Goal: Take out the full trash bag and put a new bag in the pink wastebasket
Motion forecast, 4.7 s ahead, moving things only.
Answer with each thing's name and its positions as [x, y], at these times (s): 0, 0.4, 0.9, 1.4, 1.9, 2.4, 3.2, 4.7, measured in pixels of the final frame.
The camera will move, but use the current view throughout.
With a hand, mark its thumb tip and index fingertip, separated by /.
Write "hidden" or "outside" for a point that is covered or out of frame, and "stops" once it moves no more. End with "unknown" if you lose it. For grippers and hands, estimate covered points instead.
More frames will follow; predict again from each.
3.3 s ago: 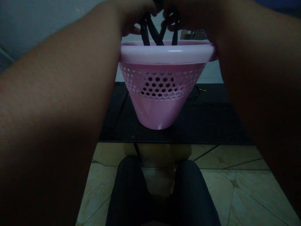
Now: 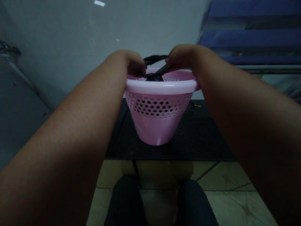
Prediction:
full black trash bag: [155, 99] [157, 100] [156, 102] [155, 103] [155, 94] [155, 92] [155, 90] [158, 80]
right hand: [166, 69]/[165, 65] [168, 71]/[166, 67] [163, 73]/[165, 72] [160, 69]/[162, 70] [159, 65]/[162, 68] [164, 67]/[162, 64] [164, 62]/[164, 60] [174, 36]/[170, 33]

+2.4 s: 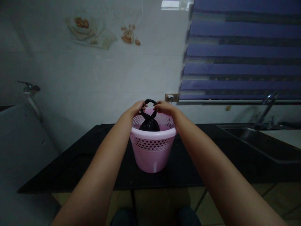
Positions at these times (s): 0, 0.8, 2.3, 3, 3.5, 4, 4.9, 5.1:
full black trash bag: [150, 126] [150, 125] [152, 119] [151, 116] [153, 113] [152, 112] [151, 107] [152, 105]
left hand: [149, 102]/[148, 102] [148, 99]/[147, 100] [144, 91]/[147, 88] [143, 87]/[146, 85] [144, 83]/[149, 79] [143, 79]/[145, 71] [142, 68]/[142, 59] [142, 67]/[143, 57]
right hand: [156, 109]/[155, 108] [156, 106]/[156, 105] [161, 93]/[159, 92] [163, 89]/[161, 88] [161, 83]/[160, 81] [163, 81]/[163, 78] [164, 76]/[164, 72] [164, 74]/[164, 69]

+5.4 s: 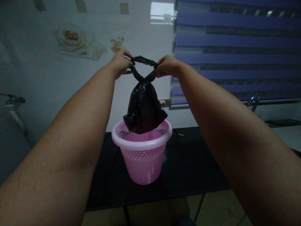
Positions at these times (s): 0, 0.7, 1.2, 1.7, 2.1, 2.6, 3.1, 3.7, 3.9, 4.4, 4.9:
full black trash bag: [145, 106] [145, 104] [147, 102] [151, 100] [153, 100] [158, 101] [161, 102] [163, 102] [165, 102] [166, 105] [165, 108]
left hand: [137, 67]/[135, 55] [136, 62]/[135, 52] [138, 59]/[138, 48] [146, 57]/[139, 46] [149, 57]/[143, 44] [150, 57]/[147, 45] [158, 56]/[151, 47] [154, 62]/[153, 52] [155, 62]/[155, 53] [157, 64]/[156, 56] [155, 68]/[157, 59]
right hand: [152, 75]/[153, 70] [155, 71]/[156, 66] [160, 69]/[159, 64] [162, 66]/[162, 62] [168, 61]/[166, 60] [172, 62]/[171, 60] [178, 61]/[175, 61] [180, 63]/[178, 63] [181, 63]/[179, 63] [178, 68]/[180, 65] [178, 69]/[177, 69]

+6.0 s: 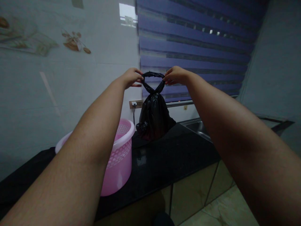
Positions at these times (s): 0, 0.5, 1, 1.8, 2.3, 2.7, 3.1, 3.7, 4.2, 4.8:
full black trash bag: [155, 116] [154, 117] [156, 120] [156, 122] [155, 124] [155, 124] [155, 126] [154, 127] [155, 128] [155, 130]
left hand: [143, 81]/[144, 74] [143, 84]/[144, 77] [144, 88]/[146, 83] [144, 91]/[146, 88] [145, 93]/[146, 89] [144, 95]/[145, 91] [144, 96]/[145, 92] [144, 98]/[144, 94] [143, 99]/[144, 96] [143, 102]/[146, 98]
right hand: [163, 81]/[163, 80] [162, 84]/[163, 82] [161, 88]/[163, 86] [162, 91]/[162, 89] [161, 93]/[161, 91] [163, 94]/[163, 91] [163, 95]/[163, 93] [161, 97]/[162, 95] [161, 98]/[161, 96] [160, 100]/[161, 99]

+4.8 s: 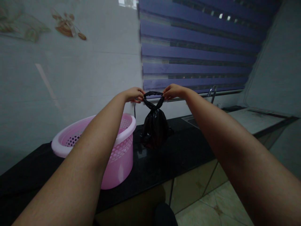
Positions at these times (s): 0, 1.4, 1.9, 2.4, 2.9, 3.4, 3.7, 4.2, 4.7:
full black trash bag: [156, 128] [155, 130] [156, 131] [157, 133] stops
left hand: [144, 100]/[147, 96] [144, 103]/[147, 101] [145, 104]/[147, 101] [145, 105]/[148, 102] [146, 107]/[147, 105] [146, 107]/[147, 107] [147, 105]/[148, 106] [143, 103]/[145, 104] [135, 101]/[137, 102]
right hand: [161, 97]/[162, 96] [161, 102]/[161, 101] [163, 102]/[162, 101] [163, 104]/[162, 103] [163, 106]/[161, 105] [164, 106]/[161, 106] [163, 106]/[160, 107] [161, 103]/[159, 104] [158, 99]/[158, 101]

